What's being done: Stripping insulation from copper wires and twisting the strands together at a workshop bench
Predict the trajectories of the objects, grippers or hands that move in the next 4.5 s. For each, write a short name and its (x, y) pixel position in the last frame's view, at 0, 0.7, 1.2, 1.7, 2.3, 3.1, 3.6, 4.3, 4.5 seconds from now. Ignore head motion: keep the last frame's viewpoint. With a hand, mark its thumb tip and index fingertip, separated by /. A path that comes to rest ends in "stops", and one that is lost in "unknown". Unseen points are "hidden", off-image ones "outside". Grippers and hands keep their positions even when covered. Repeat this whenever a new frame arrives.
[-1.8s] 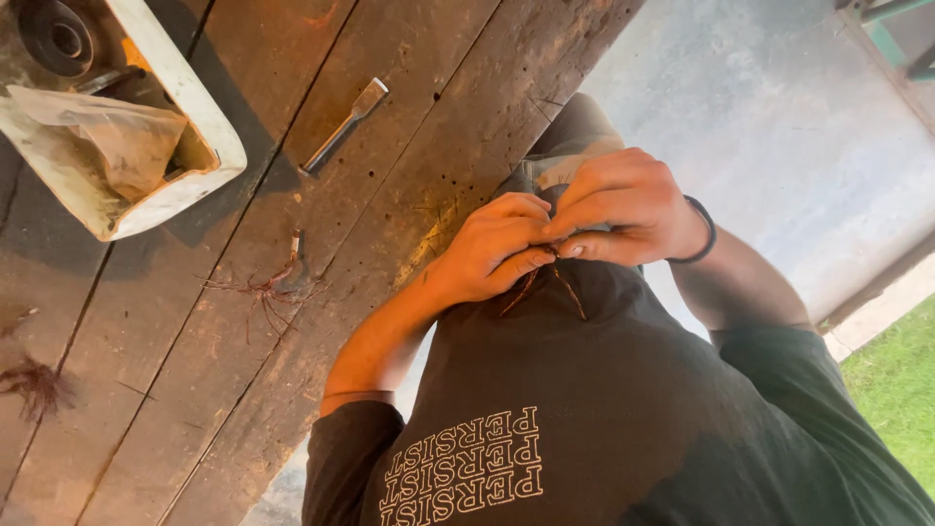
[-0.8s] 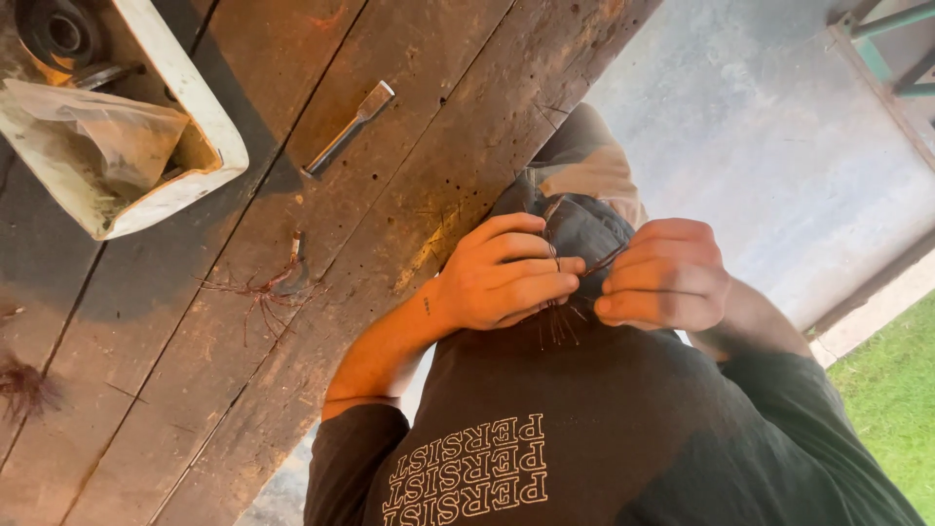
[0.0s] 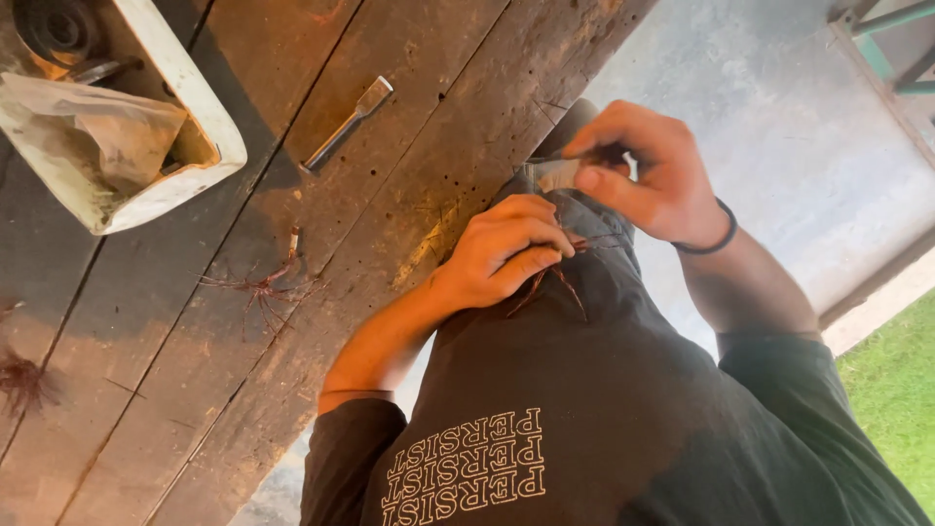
right hand: (573, 177)/(576, 162) (569, 254)/(573, 251) (573, 264)/(582, 270) (573, 255)/(587, 263) (569, 259)/(576, 258) (562, 260)/(572, 238) (565, 256)/(578, 263) (562, 259)/(567, 230) (560, 260)/(563, 233)

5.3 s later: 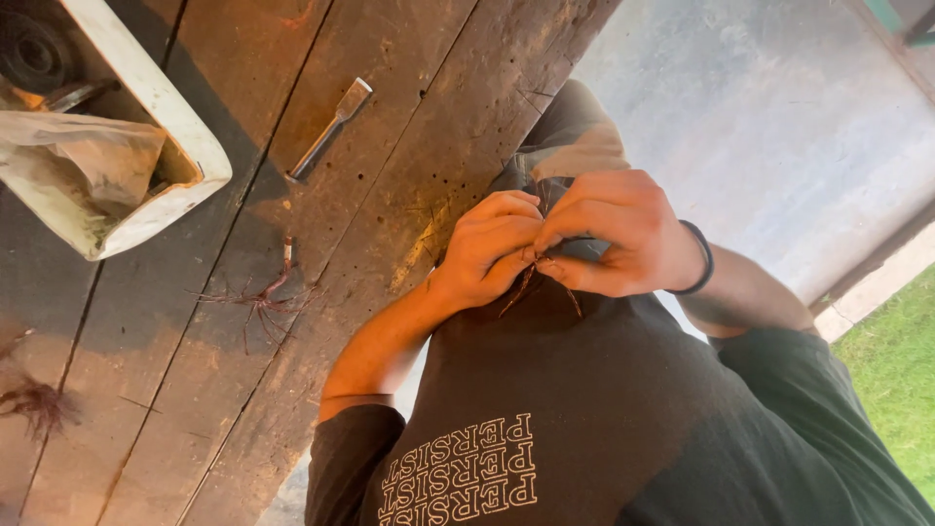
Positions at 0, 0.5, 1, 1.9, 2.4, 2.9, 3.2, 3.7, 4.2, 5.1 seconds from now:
branched copper wire bundle: (536, 263) (540, 255) (538, 252) (543, 253) (493, 212) (596, 194) (600, 196) (544, 161) (520, 182) (520, 177)
left hand: (534, 250)/(547, 242) (530, 243)/(553, 229) (532, 239)/(544, 217) (545, 246)/(524, 245) (506, 182)/(497, 167) (601, 198)/(601, 173) (617, 200)/(614, 190) (540, 160)/(547, 156) (533, 171)/(537, 167) (534, 157)/(540, 158)
right hand: (539, 260)/(545, 245) (555, 240)/(563, 235) (553, 228)/(561, 221) (562, 201)/(569, 193) (531, 186)/(522, 183) (612, 201)/(614, 195) (610, 198)/(602, 218) (559, 168)/(562, 162) (573, 187)/(573, 173) (571, 165)/(566, 197)

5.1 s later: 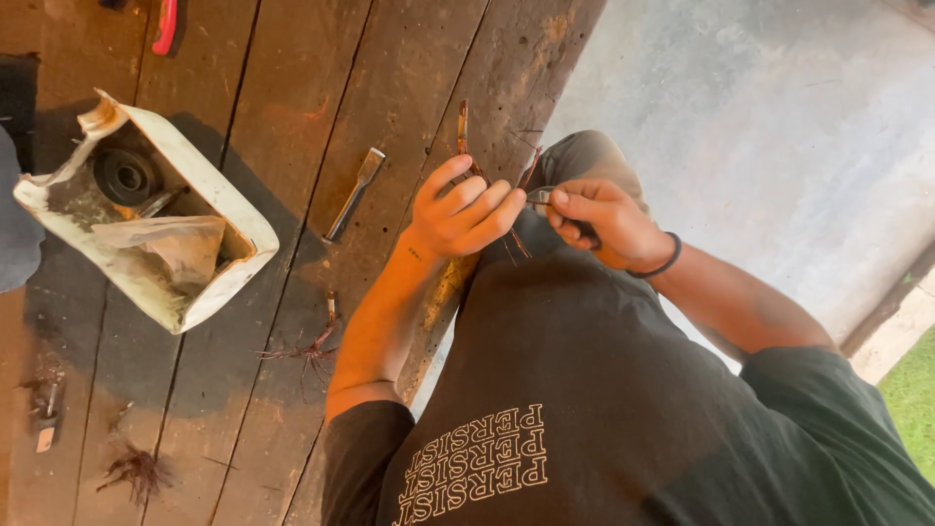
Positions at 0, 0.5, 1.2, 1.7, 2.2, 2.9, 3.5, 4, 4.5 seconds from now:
branched copper wire bundle: (508, 212) (509, 212) (507, 211) (527, 226) (532, 218) (538, 204) (529, 210) stops
left hand: (512, 194)/(519, 193) (509, 196)/(515, 192) (508, 202)/(517, 191) (545, 241)/(549, 205) (534, 208)/(533, 199) (532, 194)/(527, 191) (530, 201)/(527, 200) (520, 202)/(522, 197) (527, 213)/(526, 207)
right hand: (556, 193)/(558, 222) (554, 199)/(552, 196) (554, 198)/(550, 212) (548, 178)/(545, 183) (549, 197)/(552, 175) (557, 194)/(558, 202) (555, 200)/(570, 196) (557, 213)/(567, 193) (566, 213)/(567, 231)

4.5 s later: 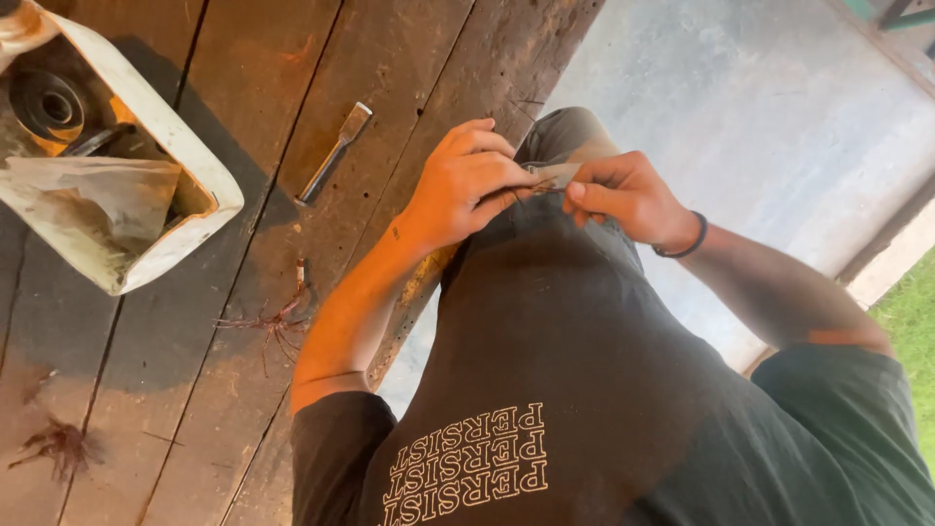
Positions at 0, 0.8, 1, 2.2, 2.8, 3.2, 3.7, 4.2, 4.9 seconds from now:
branched copper wire bundle: (535, 187) (521, 194) (522, 204) (539, 206) (550, 220) (551, 218) (543, 204) (534, 217) (545, 225)
left hand: (536, 186)/(535, 181) (511, 174)/(521, 179) (518, 183)/(524, 188) (532, 198)/(535, 193) (552, 226)/(553, 220) (553, 225)/(552, 215) (542, 222)/(547, 215) (538, 233)/(538, 228) (535, 259)/(551, 250)
right hand: (572, 190)/(570, 210) (573, 183)/(566, 195) (562, 211)/(557, 223) (541, 182)/(549, 155) (557, 225)/(569, 228) (556, 229)/(566, 230) (554, 223)/(563, 229) (546, 233)/(567, 239) (550, 264)/(561, 261)

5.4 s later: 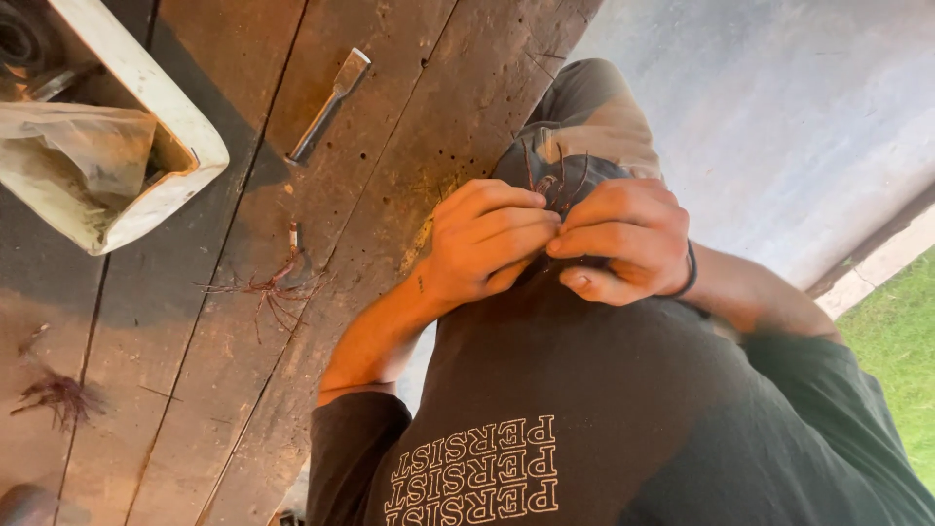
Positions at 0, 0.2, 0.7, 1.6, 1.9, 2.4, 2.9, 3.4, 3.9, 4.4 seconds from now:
branched copper wire bundle: (555, 200) (557, 200) (549, 198) (552, 201) (548, 201) (546, 196) (544, 193) (541, 204) (528, 203) (533, 194)
left hand: (542, 247)/(560, 234) (544, 245)/(559, 233) (545, 235)/(553, 229) (549, 228)/(559, 222) (545, 230)/(555, 223) (548, 227)/(549, 223) (545, 224)/(549, 220) (544, 238)/(546, 227) (525, 206)/(521, 196) (541, 197)/(532, 182)
right hand: (571, 274)/(556, 249) (575, 274)/(560, 249) (576, 262)/(557, 246) (564, 243)/(565, 237) (558, 243)/(561, 240) (553, 242)/(567, 240) (551, 239)/(569, 234) (554, 243)/(567, 236) (544, 222)/(555, 206) (545, 209)/(555, 203)

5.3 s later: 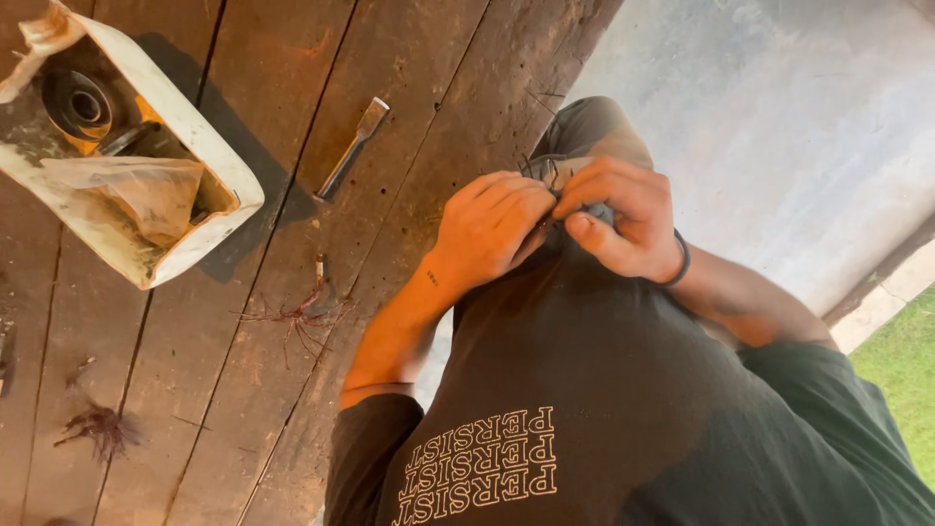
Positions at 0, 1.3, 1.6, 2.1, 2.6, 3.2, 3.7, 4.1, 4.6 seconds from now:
branched copper wire bundle: (552, 193) (556, 207) (554, 209) (562, 222) (521, 192) (523, 184) (503, 163) (593, 192) (549, 111)
left hand: (551, 214)/(552, 195) (560, 239)/(553, 231) (562, 237)/(553, 234) (557, 226)/(560, 217) (497, 182)/(499, 176) (478, 165)/(486, 165) (440, 127)/(443, 131) (325, 152)/(337, 155) (486, 199)/(486, 182)
right hand: (566, 217)/(560, 211) (572, 249)/(567, 243) (565, 252)/(563, 240) (569, 231)/(572, 224) (640, 141)/(642, 138) (545, 188)/(542, 199) (544, 183)/(548, 203) (606, 180)/(596, 177) (583, 122)/(575, 140)

